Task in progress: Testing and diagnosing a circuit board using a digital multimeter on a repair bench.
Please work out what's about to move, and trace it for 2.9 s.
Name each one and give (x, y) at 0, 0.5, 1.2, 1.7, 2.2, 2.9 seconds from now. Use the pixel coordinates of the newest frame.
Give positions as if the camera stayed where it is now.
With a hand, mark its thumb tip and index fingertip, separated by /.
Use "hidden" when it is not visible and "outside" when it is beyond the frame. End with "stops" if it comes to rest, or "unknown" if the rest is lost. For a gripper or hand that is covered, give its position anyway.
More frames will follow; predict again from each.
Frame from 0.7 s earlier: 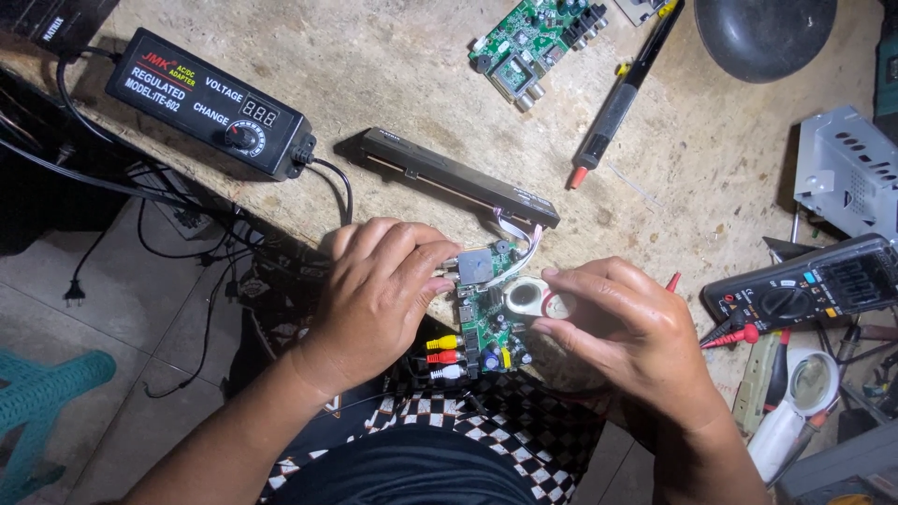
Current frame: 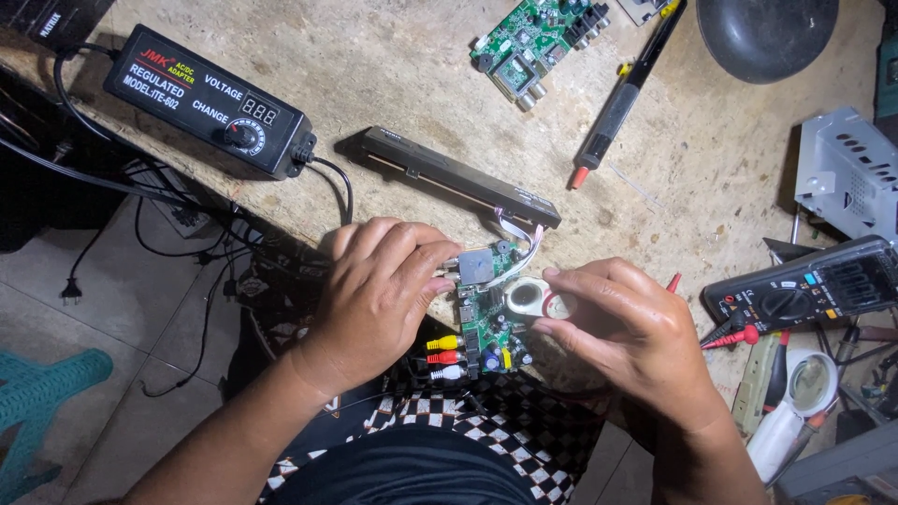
red and white pocket magnifier: (544, 300) (597, 268) (634, 228) (639, 234) stops
thin red and black wire with connector: hidden hidden (457, 462) (453, 409) (457, 421) (441, 406)
left hand: (450, 276)/(459, 252) (450, 289)/(455, 257) (382, 409)/(381, 390) (438, 410)/(438, 393) (464, 407)/(455, 400) (452, 427)/(447, 396)
right hand: (540, 331)/(548, 279) (578, 293)/(599, 247) (617, 235)/(653, 206) (467, 419)/(477, 400) (464, 434)/(463, 419) (516, 452)/(527, 415)

